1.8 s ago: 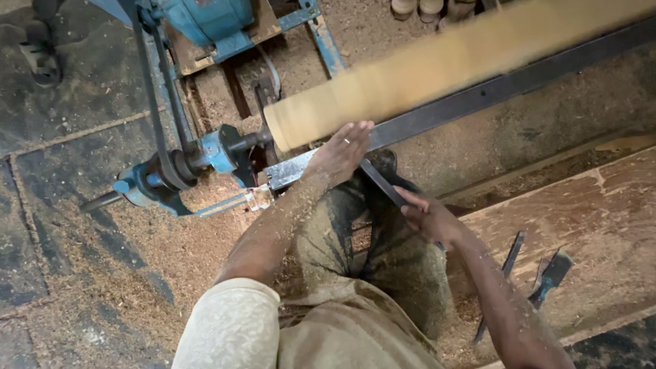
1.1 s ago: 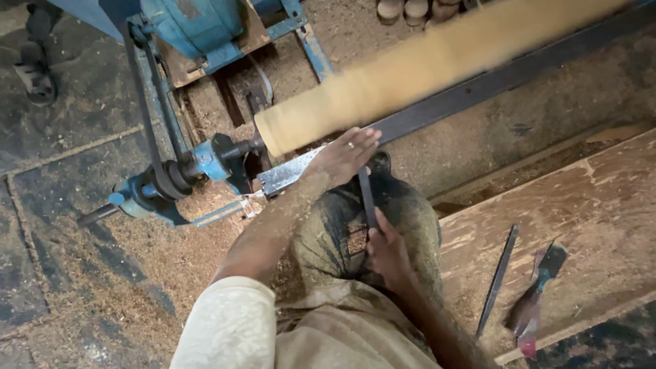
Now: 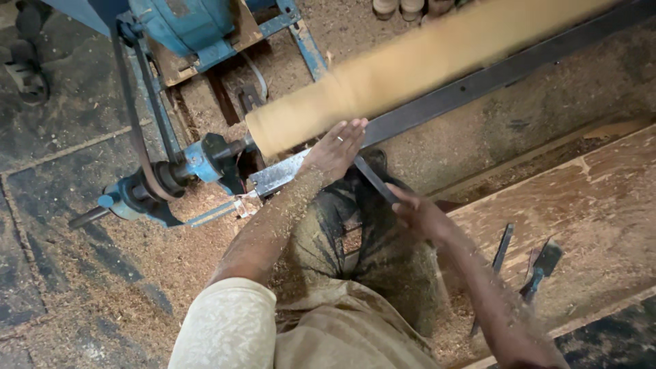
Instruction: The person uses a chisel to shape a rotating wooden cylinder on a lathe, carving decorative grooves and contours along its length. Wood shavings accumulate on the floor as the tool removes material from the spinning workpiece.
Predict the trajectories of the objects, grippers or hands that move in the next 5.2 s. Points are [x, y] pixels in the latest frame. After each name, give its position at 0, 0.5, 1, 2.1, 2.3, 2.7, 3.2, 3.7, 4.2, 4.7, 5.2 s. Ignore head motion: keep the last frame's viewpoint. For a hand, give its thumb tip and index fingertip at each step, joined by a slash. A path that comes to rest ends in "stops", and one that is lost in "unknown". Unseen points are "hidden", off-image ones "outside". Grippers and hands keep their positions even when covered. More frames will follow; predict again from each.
long flat steel chisel: [383, 190] [363, 192] [367, 192] [372, 193] [366, 194] [361, 193] [363, 193] [369, 192] [380, 190] [368, 190] [363, 193]
left hand: [348, 155]/[360, 131] [346, 152]/[359, 131] [357, 168]/[374, 150] [348, 156]/[359, 134] [347, 157]/[362, 137] [353, 155]/[368, 138] [350, 156]/[366, 136] [349, 157]/[364, 136] [349, 157]/[362, 137] [349, 159]/[364, 135] [353, 156]/[372, 142]
right hand: [393, 208]/[386, 186] [375, 224]/[373, 204] [369, 221]/[372, 200] [381, 214]/[377, 195] [372, 223]/[370, 204] [364, 223]/[365, 203] [366, 220]/[369, 198] [374, 218]/[373, 197] [393, 209]/[382, 188] [371, 215]/[371, 195] [363, 222]/[368, 202]

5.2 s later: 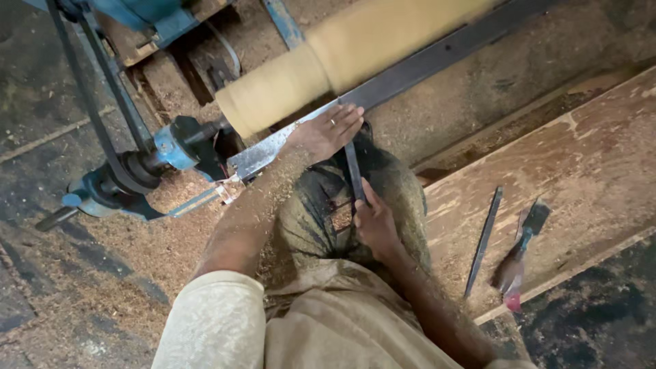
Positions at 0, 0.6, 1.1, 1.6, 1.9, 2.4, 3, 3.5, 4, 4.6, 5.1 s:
long flat steel chisel: [355, 173] [357, 170] [358, 168] [363, 167] [374, 174] [310, 236] [368, 182] [364, 165] [366, 164] [356, 167] [346, 169]
left hand: [341, 136]/[359, 119] [338, 134]/[356, 114] [335, 137]/[351, 114] [341, 132]/[354, 107] [345, 143]/[358, 118] [328, 248]/[321, 232] [347, 166]/[349, 149] [335, 139]/[351, 116] [335, 135]/[342, 111] [329, 140]/[340, 116] [330, 139]/[341, 115]
right hand: [357, 203]/[361, 183] [359, 198]/[360, 175] [363, 197]/[363, 174] [370, 191]/[370, 169] [379, 192]/[377, 168] [360, 255]/[351, 241] [375, 201]/[373, 218] [368, 189]/[366, 169] [379, 187]/[374, 167] [364, 190]/[363, 173] [346, 194]/[347, 175]

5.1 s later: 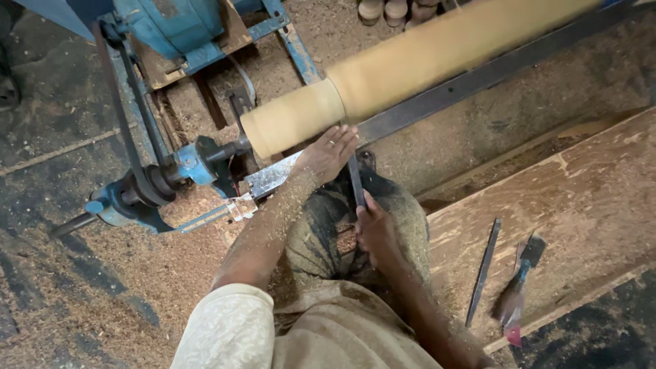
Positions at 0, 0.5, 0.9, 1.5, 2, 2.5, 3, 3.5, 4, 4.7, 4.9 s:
long flat steel chisel: [357, 187] [365, 186] [377, 185] [355, 187] [366, 185] [362, 182] [352, 192] [353, 192] [371, 186] [348, 194] [341, 196]
left hand: [342, 158]/[354, 137] [342, 156]/[353, 137] [341, 160]/[348, 141] [340, 158]/[351, 137] [332, 166]/[342, 144] [335, 162]/[340, 141] [336, 160]/[347, 139] [334, 164]/[341, 145] [328, 169]/[333, 148] [327, 169]/[337, 146] [329, 168]/[339, 144]
right hand: [358, 209]/[358, 191] [368, 205]/[363, 183] [389, 202]/[381, 186] [354, 210]/[355, 190] [383, 209]/[374, 189] [379, 207]/[374, 188] [352, 216]/[354, 198] [358, 214]/[358, 194] [386, 203]/[374, 182] [355, 220]/[352, 204] [341, 219]/[346, 198]

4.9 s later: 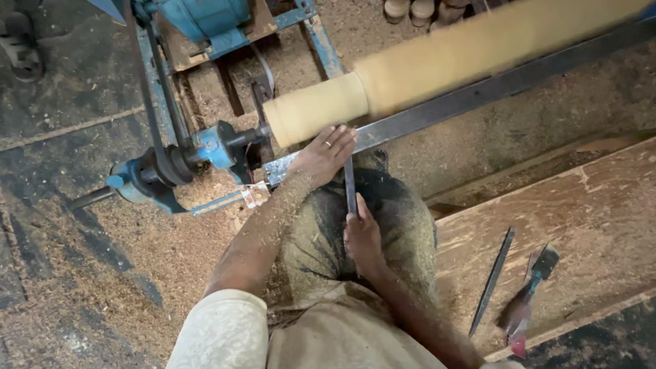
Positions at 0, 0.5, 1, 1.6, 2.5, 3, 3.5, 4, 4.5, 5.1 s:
long flat steel chisel: [351, 192] [371, 187] [368, 186] [362, 187] [363, 189] [344, 192] [352, 192] [364, 188] [348, 192] [355, 188]
left hand: [340, 162]/[353, 139] [343, 164]/[348, 142] [344, 160]/[355, 139] [350, 157]/[363, 136] [327, 166]/[335, 143] [322, 168]/[341, 142] [328, 162]/[336, 140] [329, 165]/[334, 141] [329, 163]/[339, 140] [343, 158]/[354, 137]
right hand: [348, 215]/[355, 195] [386, 212]/[382, 189] [380, 212]/[380, 193] [359, 212]/[363, 194] [376, 209]/[372, 187] [344, 218]/[348, 199] [359, 219]/[361, 198] [377, 209]/[371, 188] [352, 219]/[353, 200] [352, 212]/[355, 192]

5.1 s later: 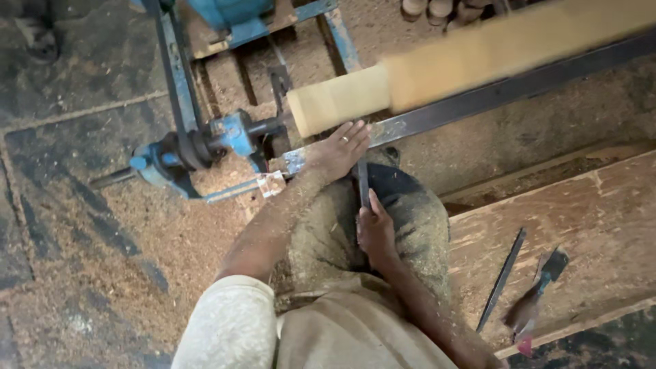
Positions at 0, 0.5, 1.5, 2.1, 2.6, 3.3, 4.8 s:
long flat steel chisel: [364, 187] [356, 189] [349, 192] [360, 190] [360, 190] [344, 194] [348, 196]
left hand: [353, 157]/[365, 137] [331, 165]/[340, 144] [332, 165]/[343, 143] [332, 165]/[341, 142] [336, 162]/[343, 143] [338, 161]/[349, 140] [330, 167]/[336, 151]
right hand: [361, 209]/[364, 191] [369, 213]/[365, 193] [350, 219]/[355, 199] [370, 214]/[369, 192] [368, 212]/[366, 192] [340, 218]/[347, 200] [357, 224]/[357, 202]

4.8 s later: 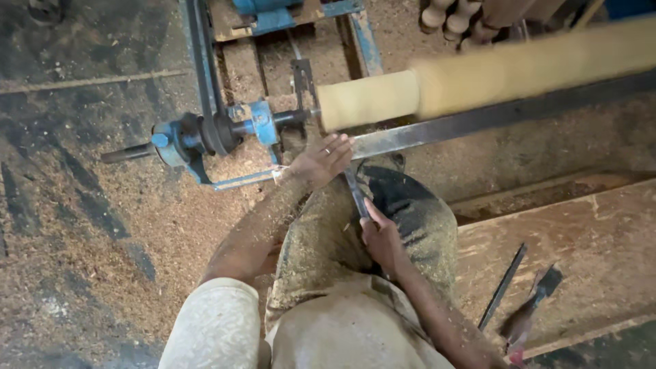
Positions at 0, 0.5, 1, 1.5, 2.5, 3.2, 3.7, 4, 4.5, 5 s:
long flat steel chisel: [357, 195] [357, 195] [351, 196] [361, 195] [388, 198] [380, 195] [424, 200] [399, 201] [418, 185] [406, 183]
left hand: [342, 165]/[350, 149] [342, 166]/[351, 149] [343, 166]/[350, 147] [340, 166]/[348, 148] [317, 178]/[313, 153] [294, 213]/[293, 203] [394, 189]/[418, 170] [408, 218]/[407, 206] [420, 198]/[409, 200] [370, 132]/[391, 130]
right hand: [363, 223]/[363, 202] [364, 221]/[363, 202] [352, 224]/[351, 201] [367, 219]/[366, 198] [390, 219]/[396, 198] [384, 218]/[381, 198] [420, 225]/[425, 206] [419, 227]/[415, 202] [417, 220]/[414, 214] [412, 215]/[409, 196]

